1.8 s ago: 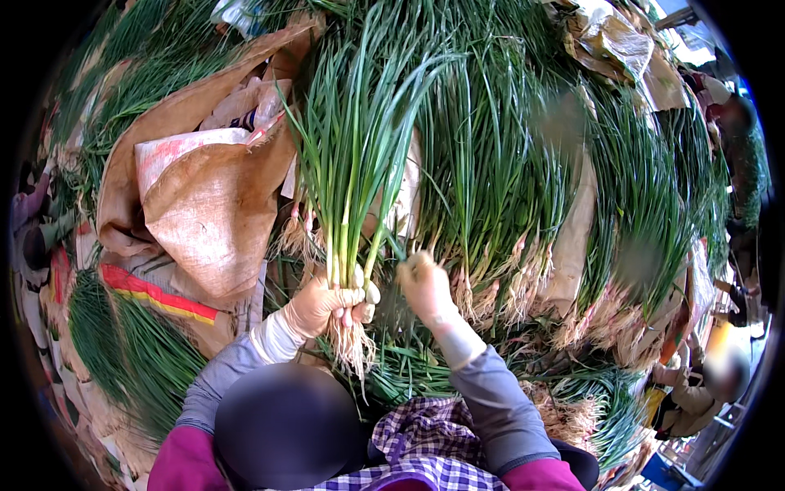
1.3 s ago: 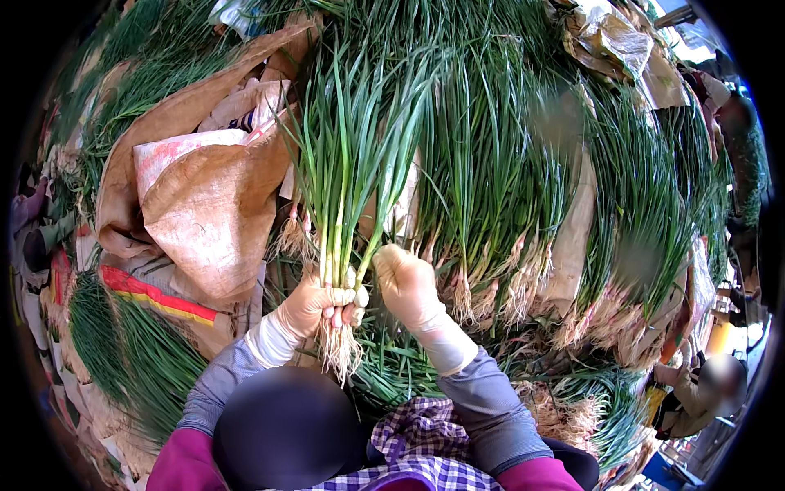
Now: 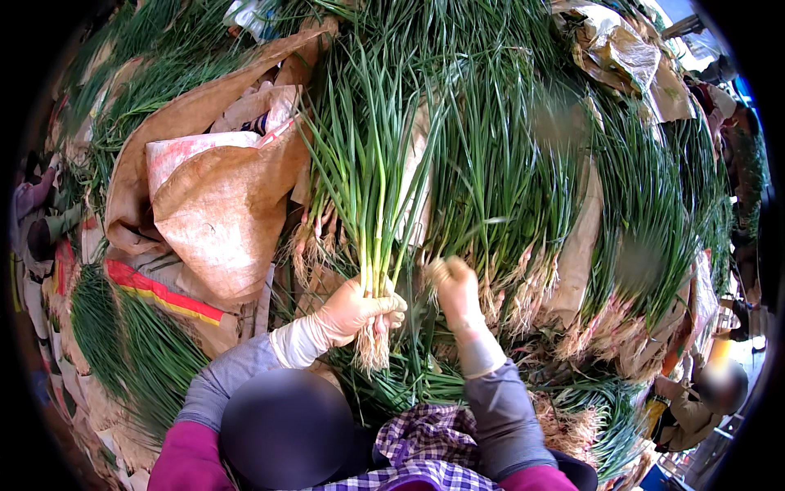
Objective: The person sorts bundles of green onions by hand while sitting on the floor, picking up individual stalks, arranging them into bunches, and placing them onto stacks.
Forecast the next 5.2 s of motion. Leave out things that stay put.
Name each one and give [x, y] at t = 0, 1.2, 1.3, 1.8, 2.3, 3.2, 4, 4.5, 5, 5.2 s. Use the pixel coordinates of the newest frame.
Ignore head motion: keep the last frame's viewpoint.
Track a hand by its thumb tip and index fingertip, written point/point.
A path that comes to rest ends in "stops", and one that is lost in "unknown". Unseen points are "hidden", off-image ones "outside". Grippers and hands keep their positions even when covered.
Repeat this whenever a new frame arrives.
bunch of green onions: [374, 203] [373, 205] [373, 202] [381, 212] [364, 209] [379, 216] [389, 213] [352, 195] [384, 203] [391, 209]
left hand: [397, 298]/[398, 299] [383, 279]/[397, 272] [386, 292]/[403, 279] [406, 303]/[409, 294] [391, 297]/[391, 286] [403, 307]/[396, 296] [391, 316]/[401, 304] [354, 279]/[365, 277] [394, 300]/[400, 299] [402, 304]/[410, 298]
right hand: [432, 260]/[428, 267] [431, 247]/[442, 253] [430, 240]/[436, 242] [473, 261]/[477, 260] [451, 234]/[449, 236] [416, 264]/[427, 258] [408, 262]/[406, 264] [444, 256]/[454, 253] [447, 267]/[447, 260] [459, 252]/[472, 244]

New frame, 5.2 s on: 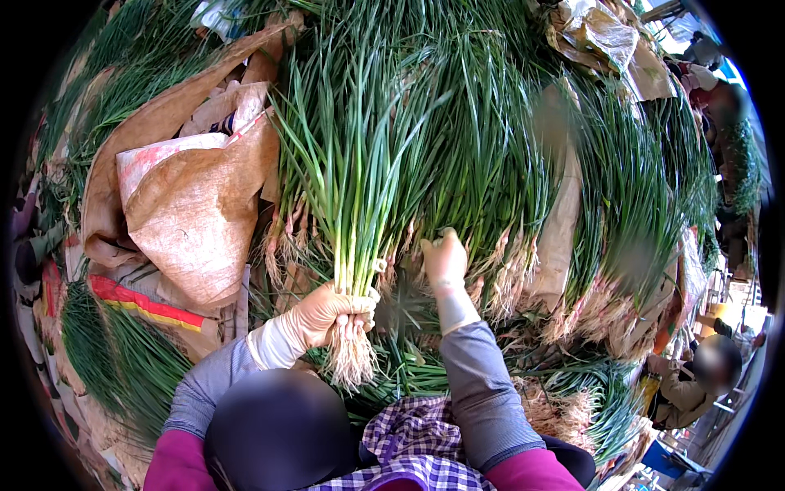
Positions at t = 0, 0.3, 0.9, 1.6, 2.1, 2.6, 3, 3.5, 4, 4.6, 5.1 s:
bunch of green onions: [353, 203] [357, 210] [343, 210] [344, 205] [356, 215] [351, 195] [358, 217] [351, 218] [271, 195] [358, 218] [291, 204]
left hand: [372, 299]/[379, 292] [376, 309]/[379, 303] [361, 300]/[366, 289] [364, 297]/[367, 283] [380, 314]/[383, 304] [369, 309]/[382, 282] [373, 319]/[376, 311] [354, 313]/[370, 307] [274, 343]/[296, 308] [374, 311]/[382, 306] [318, 315]/[333, 272]
right hand: [430, 241]/[443, 232] [404, 270]/[400, 260] [388, 266]/[381, 269] [448, 252]/[454, 257] [405, 278]/[407, 283] [448, 234]/[458, 236] [394, 305]/[396, 301] [406, 300]/[411, 302] [472, 244]/[474, 243] [382, 277]/[390, 283] [465, 257]/[464, 245]

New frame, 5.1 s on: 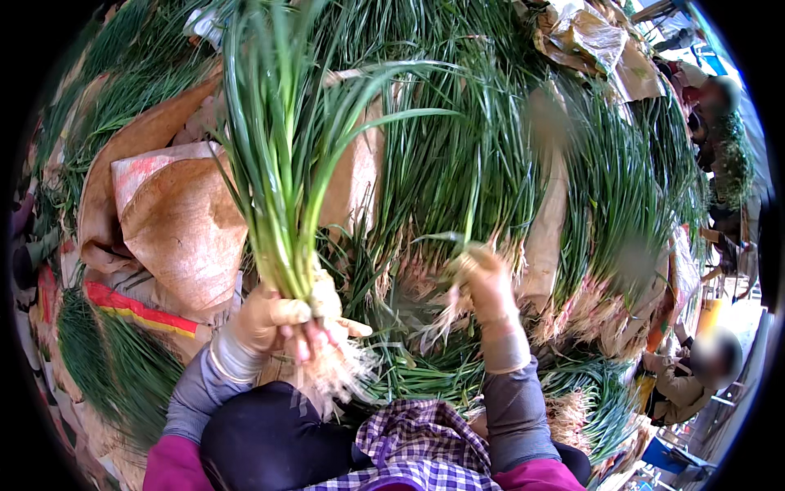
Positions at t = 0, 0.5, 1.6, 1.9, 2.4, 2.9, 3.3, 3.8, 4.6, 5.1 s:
bunch of green onions: [285, 209] [335, 225] [346, 227] [333, 227] [328, 225] [308, 214] [351, 224] [321, 214] [360, 220] [377, 208]
left hand: [310, 317]/[326, 275] [356, 327]/[361, 322] [366, 321]/[370, 310] [348, 322]/[362, 304] [335, 316]/[357, 297] [321, 311]/[343, 285] [366, 319]/[375, 308] [331, 299]/[353, 285] [377, 312]/[391, 300] [396, 292]/[405, 279]
right hand: [458, 260]/[458, 249] [404, 298]/[393, 289] [385, 284]/[387, 282] [429, 345]/[426, 344] [400, 316]/[406, 315] [438, 255]/[441, 258] [388, 271]/[390, 269] [418, 305]/[427, 308] [438, 266]/[433, 270] [478, 230]/[480, 238]

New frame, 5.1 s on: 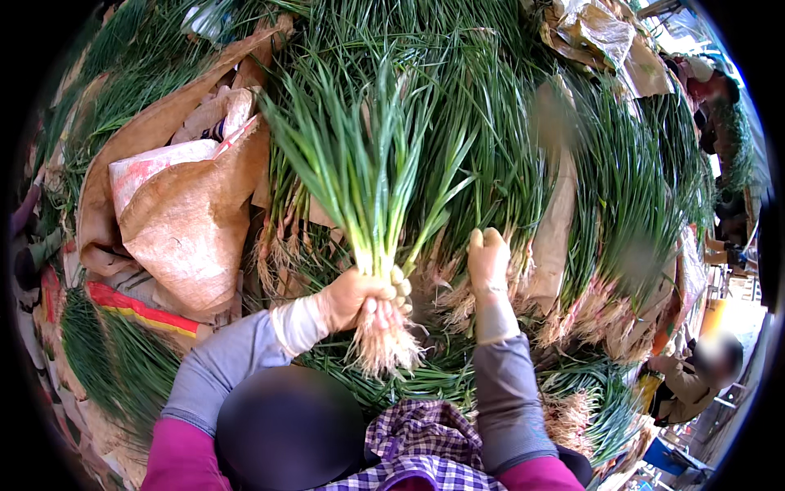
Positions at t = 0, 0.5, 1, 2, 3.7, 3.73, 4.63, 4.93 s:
bunch of green onions: [370, 209] [340, 236] [312, 226] [326, 231] [312, 227] [302, 231] [332, 235] [328, 231]
left hand: [391, 294]/[400, 281] [347, 335]/[364, 325] [316, 310]/[341, 292] [341, 331]/[359, 311] [314, 325]/[349, 295] [308, 329]/[343, 298] [348, 328]/[360, 313] [338, 325]/[353, 310]
right hand: [475, 229]/[478, 237] [379, 284]/[381, 286] [385, 359]/[383, 361] [416, 289]/[405, 292] [434, 231]/[436, 232] [437, 231]/[438, 231] [413, 268]/[408, 280] [379, 303]/[373, 276]

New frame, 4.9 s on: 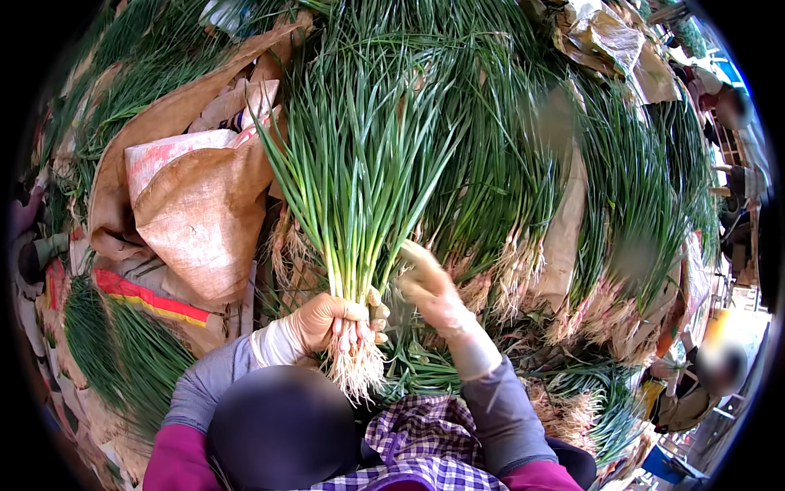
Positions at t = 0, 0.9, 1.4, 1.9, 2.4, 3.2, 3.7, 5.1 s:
bunch of green onions: [353, 221] [318, 214] [323, 213] [341, 228] [345, 225] [312, 204] [312, 208] [335, 226]
left hand: [360, 314]/[375, 300] [331, 312]/[344, 287] [331, 314]/[346, 290] [358, 317]/[372, 304] [350, 322]/[366, 303] [326, 289]/[344, 261] [324, 319]/[338, 281] [345, 330]/[368, 305]
right hand: [399, 294]/[394, 268] [445, 229]/[451, 229] [448, 234]/[456, 231] [430, 260]/[426, 266] [404, 315]/[410, 322] [455, 232]/[452, 238] [478, 212]/[479, 206] [421, 278]/[418, 279]

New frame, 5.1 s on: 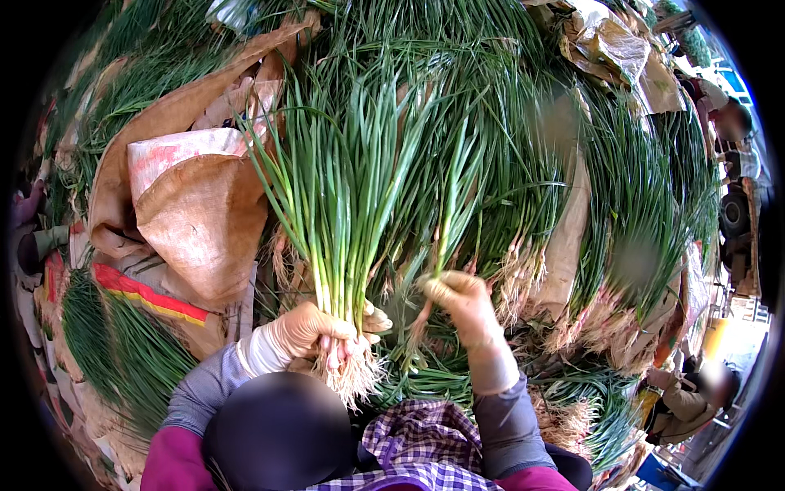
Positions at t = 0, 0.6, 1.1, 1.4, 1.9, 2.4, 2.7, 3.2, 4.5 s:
bunch of green onions: [341, 231] [365, 229] [348, 231] [354, 224] [334, 218] [330, 227] [346, 226] [340, 220] [366, 237]
left hand: [349, 335]/[372, 310] [376, 322]/[390, 305] [350, 321]/[374, 297] [346, 321]/[386, 301] [333, 320]/[367, 289] [333, 336]/[354, 294] [345, 314]/[368, 291] [345, 321]/[365, 284] [376, 333]/[395, 321]
right hand: [426, 285]/[422, 286] [404, 266]/[400, 265] [398, 320]/[411, 322] [396, 257]/[376, 261] [425, 281]/[431, 272] [470, 230]/[472, 222] [470, 240]/[480, 240] [470, 257]/[478, 254] [420, 284]/[422, 287]

